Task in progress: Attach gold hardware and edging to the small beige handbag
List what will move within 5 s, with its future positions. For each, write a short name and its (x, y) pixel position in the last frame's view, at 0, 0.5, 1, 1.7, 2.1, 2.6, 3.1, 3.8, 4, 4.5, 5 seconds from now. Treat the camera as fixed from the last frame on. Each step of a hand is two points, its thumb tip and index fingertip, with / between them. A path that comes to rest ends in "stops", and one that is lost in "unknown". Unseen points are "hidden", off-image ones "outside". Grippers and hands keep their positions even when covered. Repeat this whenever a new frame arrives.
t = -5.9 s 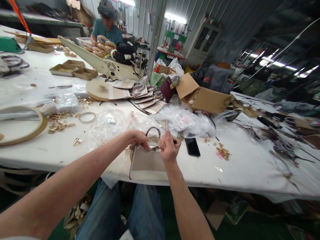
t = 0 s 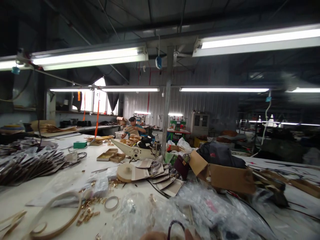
dark metal pliers: hidden hidden hidden outside outside outside (191, 239) outside outside outside outside

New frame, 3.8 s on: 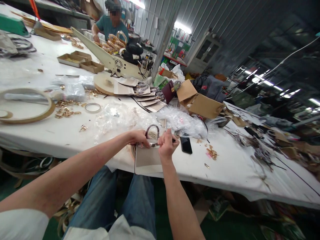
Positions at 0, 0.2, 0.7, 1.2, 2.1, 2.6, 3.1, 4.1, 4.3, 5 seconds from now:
dark metal pliers: (164, 142) (168, 143) (160, 137) (162, 139) (162, 135) (165, 144) (166, 141) (154, 132) (156, 136) (181, 155)
right hand: (170, 128)/(167, 142) (173, 128)/(169, 144) (161, 116)/(163, 131) (169, 127)/(167, 143) (167, 113)/(168, 128) (172, 132)/(168, 146) (170, 127)/(166, 142) (156, 115)/(159, 130) (158, 121)/(160, 136) (173, 131)/(176, 141)

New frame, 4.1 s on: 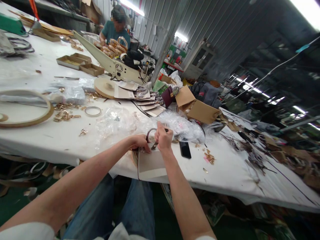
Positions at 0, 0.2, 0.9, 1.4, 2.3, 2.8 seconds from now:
dark metal pliers: (159, 139) (160, 142) (182, 161) (187, 161) stops
left hand: (151, 154)/(151, 150) (151, 154)/(151, 149) (155, 153)/(154, 149) (158, 154)/(154, 150) (145, 142)/(145, 142) (144, 142)/(142, 141)
right hand: (158, 121)/(161, 135) (161, 127)/(162, 141) (173, 137)/(176, 146) (167, 146)/(164, 143) stops

